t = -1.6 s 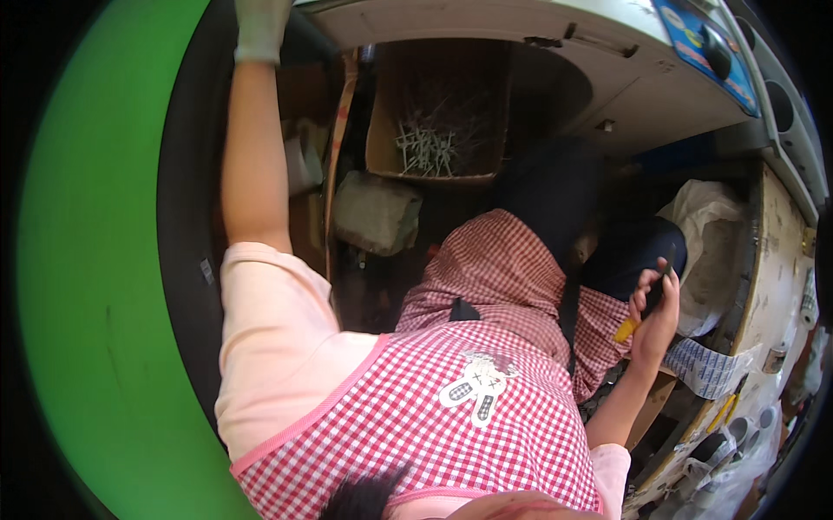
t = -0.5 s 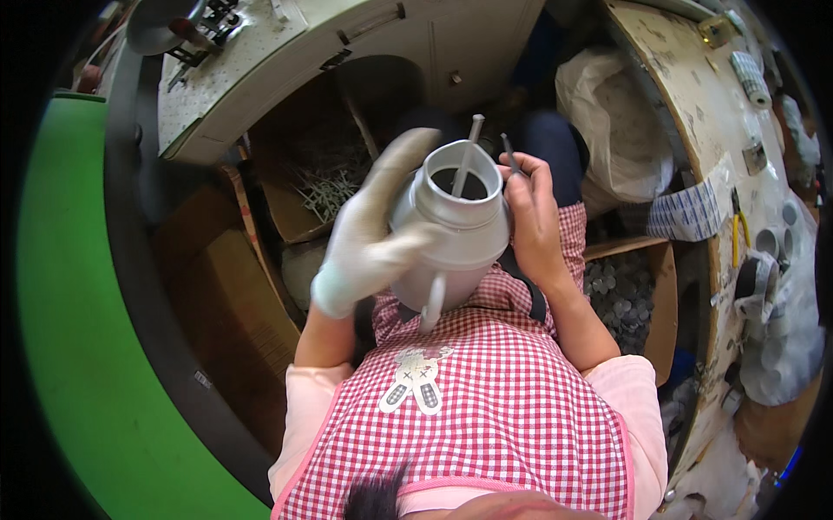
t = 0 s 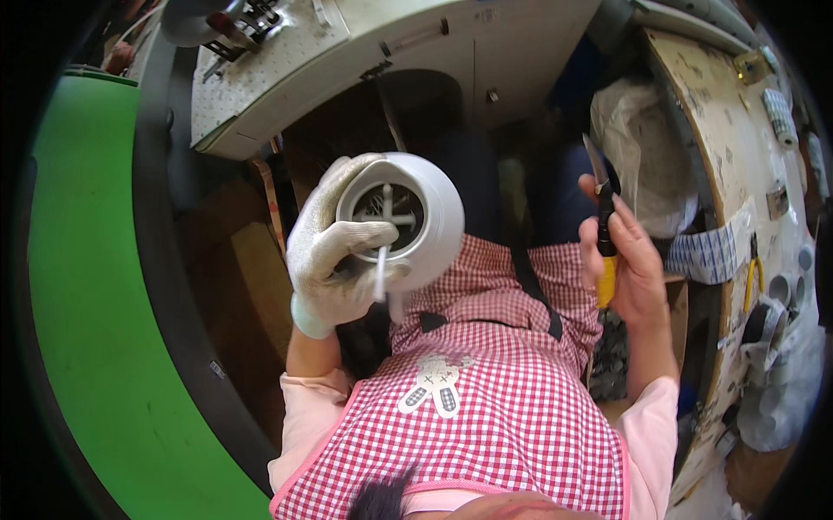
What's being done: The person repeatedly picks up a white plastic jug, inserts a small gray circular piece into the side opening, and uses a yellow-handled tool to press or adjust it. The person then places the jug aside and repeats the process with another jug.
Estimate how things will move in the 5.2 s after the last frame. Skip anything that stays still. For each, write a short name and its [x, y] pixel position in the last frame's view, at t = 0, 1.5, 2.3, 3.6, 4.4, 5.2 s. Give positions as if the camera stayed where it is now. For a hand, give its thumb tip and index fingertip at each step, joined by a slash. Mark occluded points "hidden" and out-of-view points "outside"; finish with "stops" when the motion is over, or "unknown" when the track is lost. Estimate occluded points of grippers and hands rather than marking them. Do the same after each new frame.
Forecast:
white plastic jug: [404, 221] [307, 181] [425, 171] [421, 188] [485, 198] [494, 177]
yellow-handled knife: [604, 227] [743, 173] [742, 193] stops
left hand: [424, 268]/[398, 224] [309, 191]/[290, 199] [411, 208]/[335, 135] [526, 266]/[511, 165] [415, 231]/[437, 210] [437, 208]/[457, 191]
right hand: [623, 217]/[583, 182] [739, 174]/[744, 179] [665, 163]/[669, 156] [496, 266]/[505, 245] [649, 300]/[651, 311] [622, 307]/[627, 309]

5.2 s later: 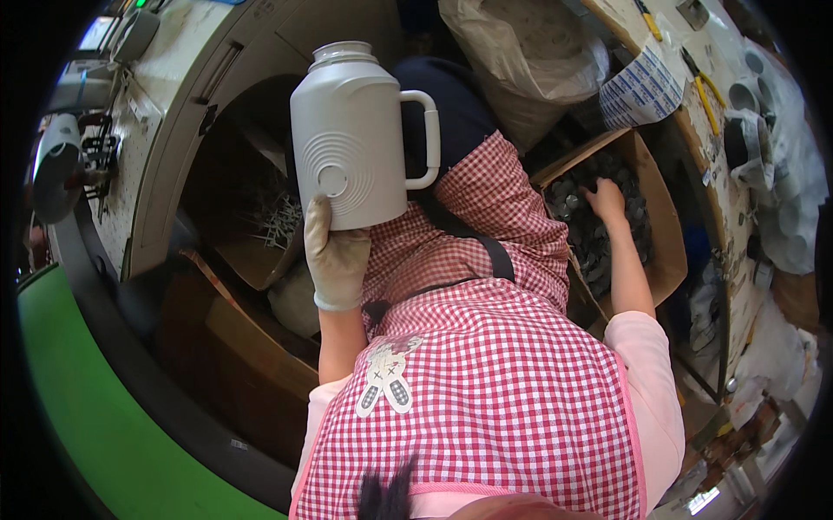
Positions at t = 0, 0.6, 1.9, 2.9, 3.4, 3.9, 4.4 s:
white plastic jug: [349, 143] [335, 152] [320, 173] [338, 169] [317, 132] [359, 138] [372, 144]
small gray disc: hidden [421, 149] [303, 232] [306, 229] [304, 186] [392, 178] [404, 181]
left hand: [311, 205]/[322, 177] [342, 196]/[345, 170] [295, 228]/[297, 199] [292, 228]/[313, 204] [292, 185]/[299, 166] [376, 183]/[374, 165] [393, 213]/[384, 180]
right hand: [585, 187]/[592, 186] [446, 138]/[402, 110] unknown

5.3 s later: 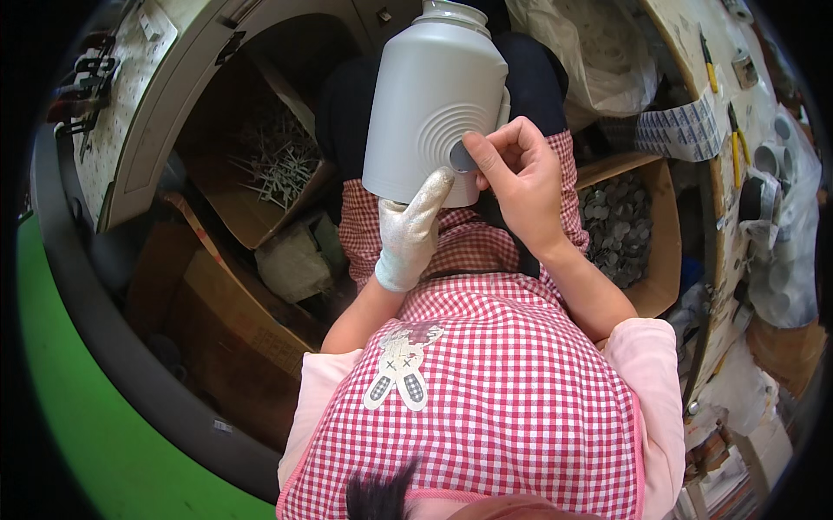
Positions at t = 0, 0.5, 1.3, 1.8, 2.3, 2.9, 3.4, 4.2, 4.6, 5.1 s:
white plastic jug: [433, 110] [432, 112] [418, 114] [404, 98] [395, 117] [404, 121] [434, 138] [384, 95] hidden hidden
yellow-handled knife: [708, 62] [708, 62] [708, 62] hidden hidden hidden [577, 127] [614, 50] [678, 29] [695, 47]
small gray disc: [463, 156] [452, 154] [402, 144] [380, 124] [404, 120] [423, 118] [414, 161] [417, 146] hidden hidden
left hand: [446, 189]/[443, 154] [437, 166]/[429, 134] [409, 163]/[397, 134] [386, 130]/[382, 106] [373, 153]/[396, 134] [410, 148]/[420, 136] [399, 173]/[401, 149] [322, 153]/[296, 123] unknown
right hand: [467, 142]/[485, 154] [452, 140]/[484, 143] [419, 152]/[467, 134] [693, 42]/[698, 45] [490, 121]/[455, 78] [496, 167]/[438, 124] [582, 54]/[551, 42] outside [672, 23]/[688, 24] [632, 35]/[631, 18]

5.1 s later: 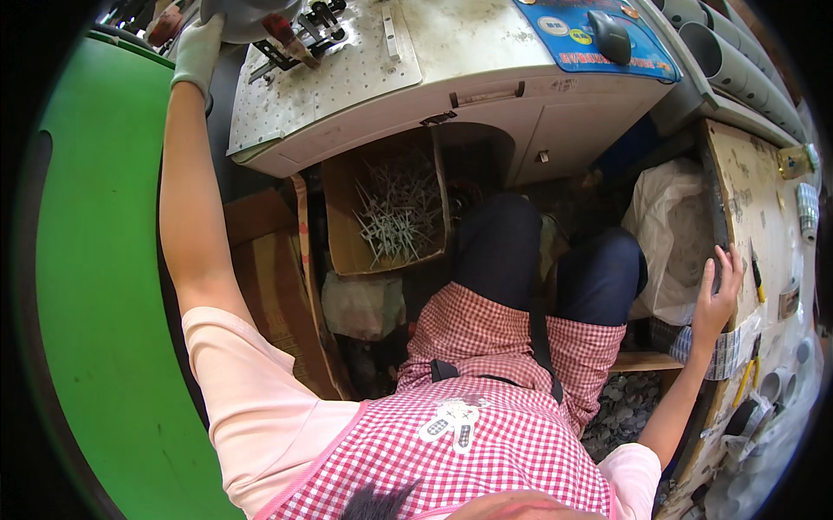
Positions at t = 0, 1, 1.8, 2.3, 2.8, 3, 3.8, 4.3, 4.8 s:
white plastic jug: [247, 16] hidden hidden hidden hidden outside stops
white plastic jug: hidden hidden [195, 278] [193, 288] [455, 331] [521, 329] [478, 326] [464, 291] [450, 267]
yellow-handled knife: [758, 276] [758, 276] [758, 276] [758, 276] [758, 276] [758, 276] [761, 256] [515, 304] [527, 301]
white plastic sprue stick: hidden hidden hidden hidden [577, 255] [645, 265] [417, 330] [455, 336] [514, 348]
left hand: [221, 10]/[224, 13] [308, 300]/[299, 295] [227, 295]/[205, 301] [211, 305]/[207, 306] [430, 336]/[453, 314] [463, 317]/[474, 302] [459, 349]/[456, 311] [468, 336]/[456, 313] [508, 333]/[508, 320]
right hand: [714, 262]/[720, 246] [682, 315]/[687, 297] [661, 298]/[662, 287] [659, 307]/[662, 300] [567, 317]/[548, 232] [607, 361]/[599, 253] [758, 264]/[759, 253] [533, 322]/[542, 296] [534, 306]/[538, 303]

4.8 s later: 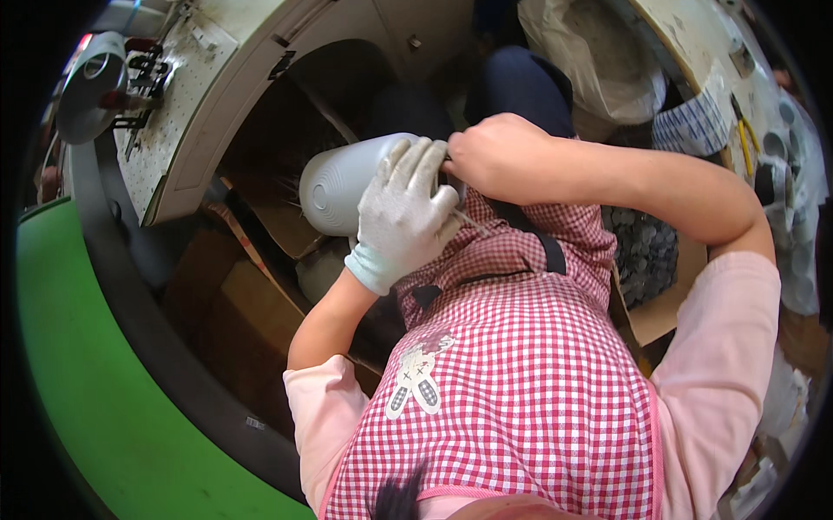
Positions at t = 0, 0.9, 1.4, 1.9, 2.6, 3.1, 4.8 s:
white plastic jug: [358, 185] [272, 186] [224, 195] [318, 175] [388, 177] [404, 174] [494, 137]
yellow-handled knife: [430, 160] [451, 141] [633, 60] [695, 45] stops
white plastic sprue stick: [469, 221] [302, 207] hidden hidden hidden hidden hidden
left hand: [454, 211]/[443, 198] [301, 191]/[239, 188] [214, 214]/[165, 235] [290, 198]/[199, 198] [453, 219]/[343, 139] [469, 225]/[400, 150] [437, 194]/[459, 151]
right hand: [464, 172]/[470, 169] [448, 112]/[447, 152] [668, 27]/[673, 21] [595, 73]/[599, 75] [452, 197]/[401, 158] [455, 220]/[428, 199] unknown

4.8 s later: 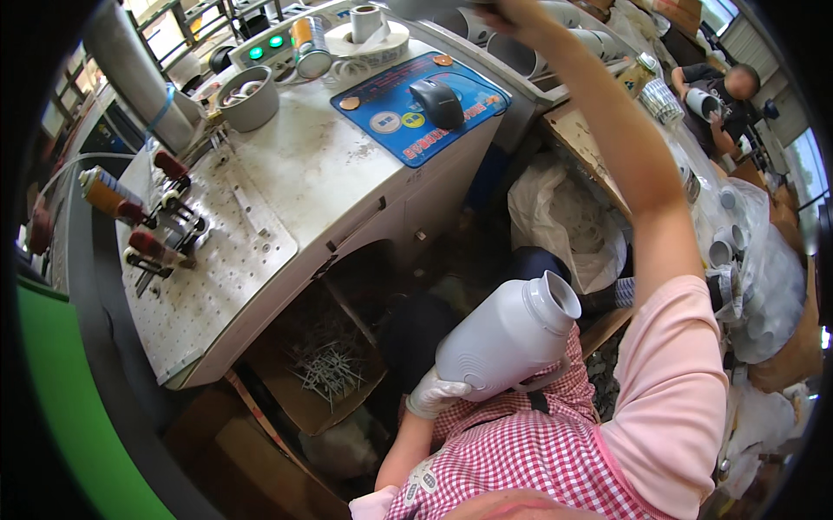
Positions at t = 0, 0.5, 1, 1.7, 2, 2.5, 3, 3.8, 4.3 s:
white plastic jug: [436, 8] [550, 52] hidden hidden hidden hidden hidden hidden hidden
white plastic jug: [508, 338] [514, 336] [513, 340] [477, 332] [482, 356] [495, 351] [486, 346] [486, 354] [480, 349]
small gray disc: hidden hidden hidden hidden hidden [519, 375] [510, 376] [500, 377] [492, 371]
left hand: [465, 391]/[476, 349] [474, 382]/[483, 346] [470, 383]/[476, 347] [438, 399]/[445, 367] [447, 397]/[457, 376] [490, 388]/[489, 366] [491, 387]/[487, 368] [494, 386]/[487, 364] [489, 380]/[482, 364]
right hand: outside/[478, 5] [578, 47]/[572, 58] [513, 48]/[549, 42] [604, 355]/[607, 347] [609, 347]/[608, 348] [529, 371]/[518, 362] [516, 376]/[520, 377] [497, 363]/[526, 356] [495, 367]/[530, 345]

